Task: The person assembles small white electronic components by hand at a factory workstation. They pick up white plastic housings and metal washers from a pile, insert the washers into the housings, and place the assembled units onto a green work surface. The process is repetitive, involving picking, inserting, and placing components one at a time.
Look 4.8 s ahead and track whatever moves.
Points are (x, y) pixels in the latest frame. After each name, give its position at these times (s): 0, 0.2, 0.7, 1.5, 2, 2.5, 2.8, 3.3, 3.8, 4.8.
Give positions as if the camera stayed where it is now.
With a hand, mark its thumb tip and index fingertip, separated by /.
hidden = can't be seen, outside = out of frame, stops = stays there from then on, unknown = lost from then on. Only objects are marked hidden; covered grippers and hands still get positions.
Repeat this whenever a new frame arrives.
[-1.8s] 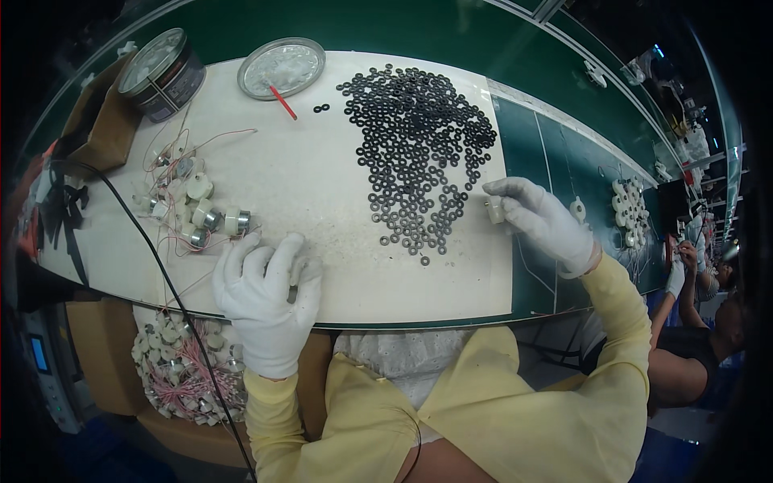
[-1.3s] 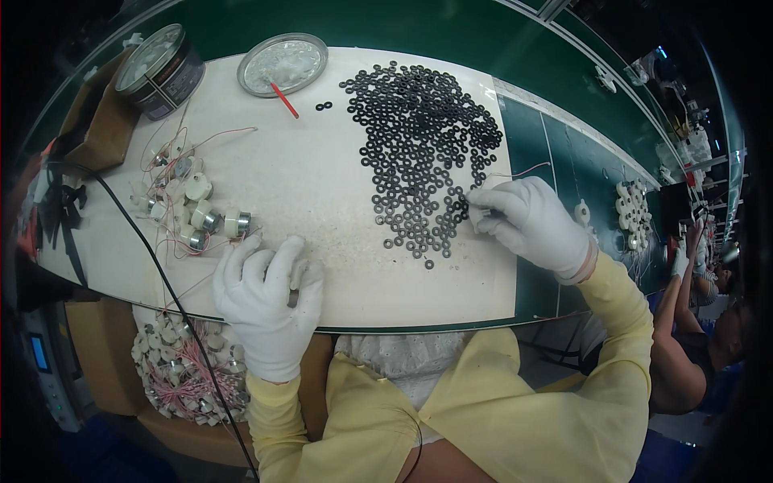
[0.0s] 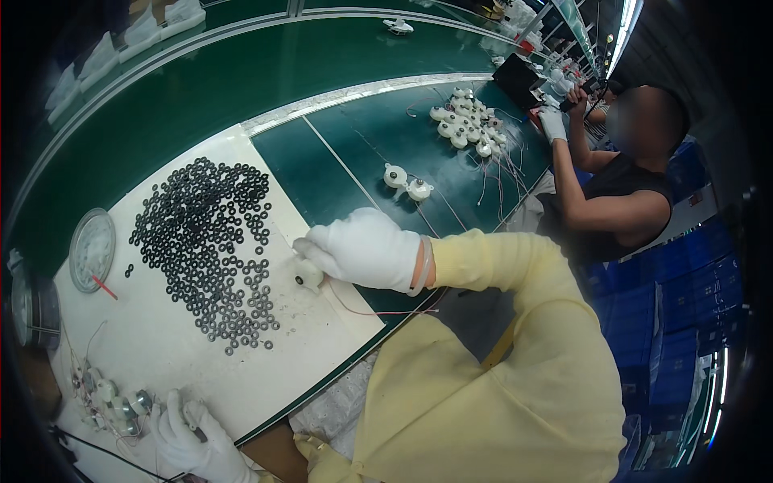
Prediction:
white geared motor with wires: (306, 275) (323, 264) (321, 265) (396, 198) stops
white geared motor with wires: (193, 418) (196, 417) (193, 416) (282, 422) (324, 351) (353, 300) (366, 277) (303, 264) (286, 277) (347, 247)
white geared motor with wires: (140, 402) (140, 402) (140, 402) (140, 402) (140, 402) (166, 397) (182, 394) (182, 400) (183, 404) (182, 409)
left hand: (182, 406)/(166, 394) (189, 405)/(171, 393) (190, 405)/(171, 393) (241, 423)/(216, 408) (116, 412)/(101, 404) (176, 389)/(156, 381) (185, 391)/(167, 385) (188, 391)/(171, 385) (188, 394)/(169, 385) (181, 397)/(163, 387)
right hand: (314, 259)/(313, 246) (345, 249)/(339, 239) (328, 269)/(322, 251) (217, 403)/(272, 446) (454, 237)/(440, 270) (338, 284)/(346, 264) (367, 296)/(357, 271) (303, 263)/(284, 252) (282, 283)/(281, 267) (360, 240)/(349, 229)

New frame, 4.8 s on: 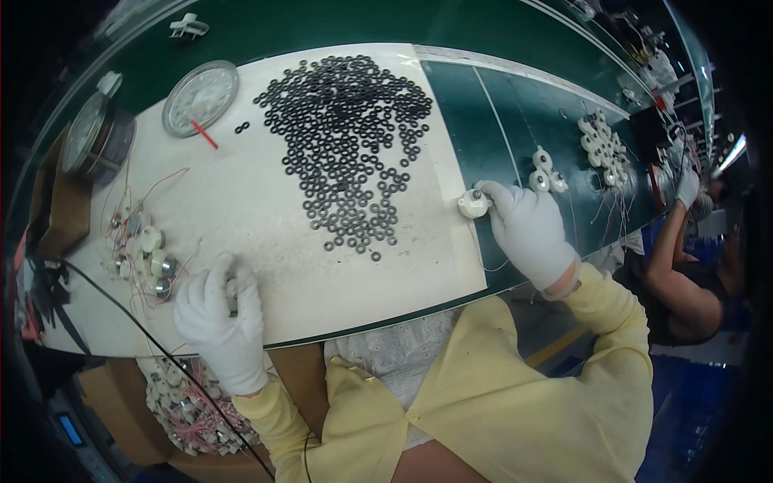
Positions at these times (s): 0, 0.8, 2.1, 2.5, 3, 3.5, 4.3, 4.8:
white geared motor with wires: (473, 203) (516, 195) hidden hidden hidden hidden hidden hidden
white geared motor with wires: (234, 287) (229, 314) (457, 194) (434, 176) (418, 174) (436, 192) (451, 205) (475, 182)
white geared motor with wires: (162, 264) hidden hidden hidden hidden hidden hidden (235, 251)
left hand: (237, 274)/(224, 257) (220, 303)/(218, 279) (174, 220)/(160, 217) (159, 213)/(150, 214) (186, 215)/(174, 207) (252, 245)/(233, 227) (254, 243)/(235, 229) (240, 249)/(223, 226)
right hand: (488, 202)/(484, 187) (518, 213)/(522, 201) (457, 206)/(462, 183) (437, 172)/(426, 160) (426, 173)/(410, 157) (449, 186)/(435, 181) (454, 198)/(447, 180) (511, 130)/(504, 116)

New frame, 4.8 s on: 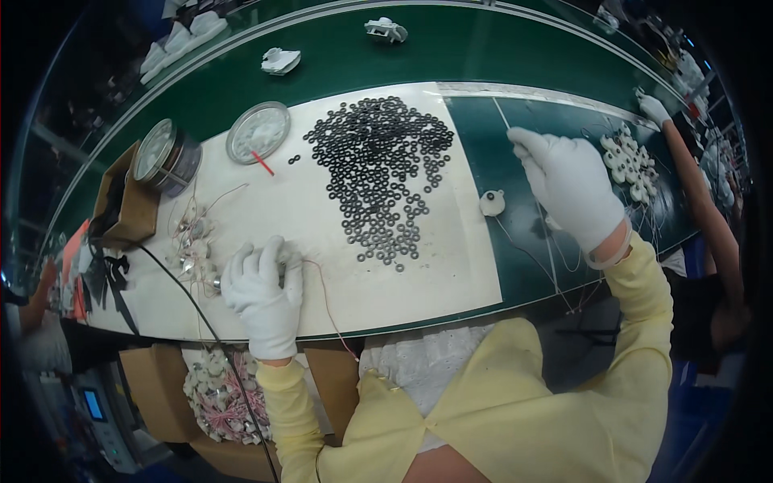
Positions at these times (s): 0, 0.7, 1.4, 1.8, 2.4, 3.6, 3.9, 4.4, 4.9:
white geared motor with wires: (285, 256) (286, 256) (288, 263) (311, 270) hidden hidden (465, 212) (449, 205) (439, 216)
white geared motor with wires: hidden hidden hidden hidden (227, 291) (285, 279) (283, 275) (277, 276) (275, 276)
left hand: (291, 258)/(278, 237) (290, 255)/(278, 238) (294, 261)/(285, 249) (316, 269)/(300, 248) (473, 342)/(466, 328) (296, 280)/(277, 252) (300, 271)/(274, 246) stops
right hand: (523, 155)/(516, 142) (493, 126)/(489, 98) (507, 277)/(500, 244) (557, 241)/(554, 200) (463, 219)/(386, 247) (479, 228)/(482, 211) (463, 211)/(457, 200) (453, 204)/(441, 193) (438, 212)/(440, 204)

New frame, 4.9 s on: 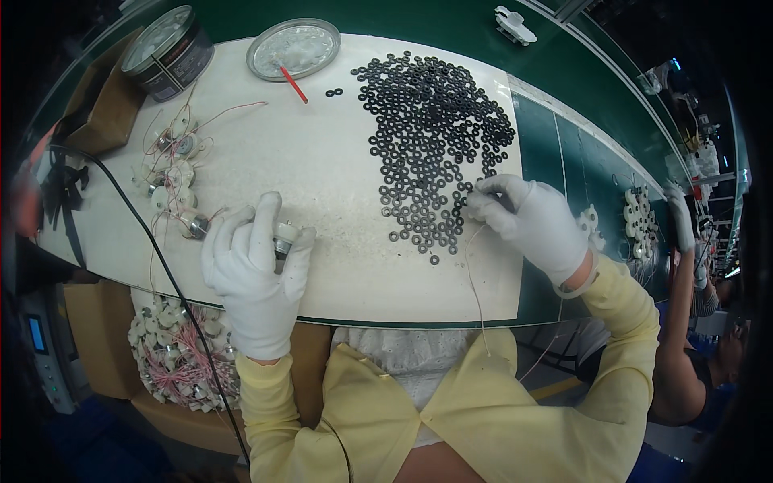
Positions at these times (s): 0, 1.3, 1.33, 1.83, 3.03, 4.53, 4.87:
white geared motor with wires: (476, 210) (516, 271) (516, 276) (538, 299) (582, 257) (593, 228) (583, 232)
white geared motor with wires: (284, 239) (268, 239) (269, 236) (261, 236) (253, 234) (269, 240) (267, 241)
left hand: (307, 232)/(276, 193) (277, 227)/(256, 195) (277, 228)/(257, 195) (266, 229)/(251, 196) (258, 232)/(245, 196) (277, 237)/(258, 200) (272, 236)/(256, 199)
right hand: (478, 206)/(479, 197) (513, 279)/(535, 274) (515, 282)/(535, 276) (529, 301)/(546, 291) (593, 263)/(597, 243) (589, 229)/(601, 190) (587, 238)/(589, 224)

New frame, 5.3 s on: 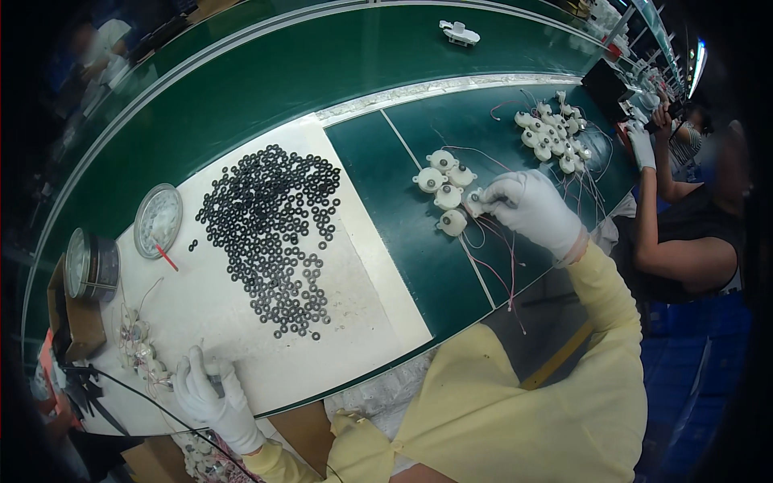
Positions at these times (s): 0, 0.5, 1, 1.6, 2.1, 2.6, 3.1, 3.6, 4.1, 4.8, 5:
white geared motor with wires: (477, 203) (471, 194) (474, 197) hidden hidden hidden hidden hidden hidden (474, 179) (474, 179)
left hand: (220, 364)/(190, 349) (216, 365)/(191, 350) (207, 361)/(188, 345) (208, 354)/(193, 342) (208, 351)/(190, 339) (205, 355)/(189, 343) (204, 355)/(193, 345) (206, 354)/(191, 346) (217, 357)/(191, 342) (209, 358)/(190, 337) (205, 359)/(189, 340)
right hand: (491, 202)/(488, 197) (457, 226)/(468, 215) (471, 214)/(475, 221) (401, 221)/(405, 159) (402, 222)/(404, 162) (403, 222)/(404, 160) (423, 217)/(415, 178) (423, 207)/(412, 176) (435, 221)/(431, 160) (444, 238)/(458, 201) (435, 239)/(460, 213)

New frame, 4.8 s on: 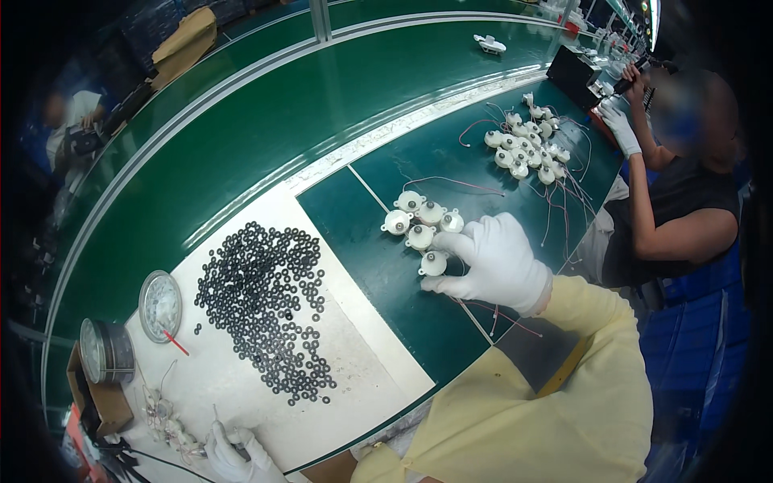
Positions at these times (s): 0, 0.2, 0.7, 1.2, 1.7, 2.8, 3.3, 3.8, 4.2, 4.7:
white geared motor with wires: (396, 222) (396, 222) (396, 222) (396, 222) (381, 225) (376, 214) (364, 205) (370, 196) stops
white geared motor with wires: (434, 263) (431, 263) (435, 250) (416, 206) stops
white geared motor with wires: (452, 222) (452, 222) (452, 222) hidden hidden hidden hidden hidden (431, 191) (428, 188)
right hand: (433, 284)/(440, 245) (424, 286)/(444, 254) (431, 268)/(436, 238) (424, 282)/(423, 221) (375, 243)/(373, 203) (377, 229)/(378, 205) (366, 218)/(369, 195) (370, 203)/(371, 156) (442, 192)/(435, 178) (445, 188)/(437, 170)

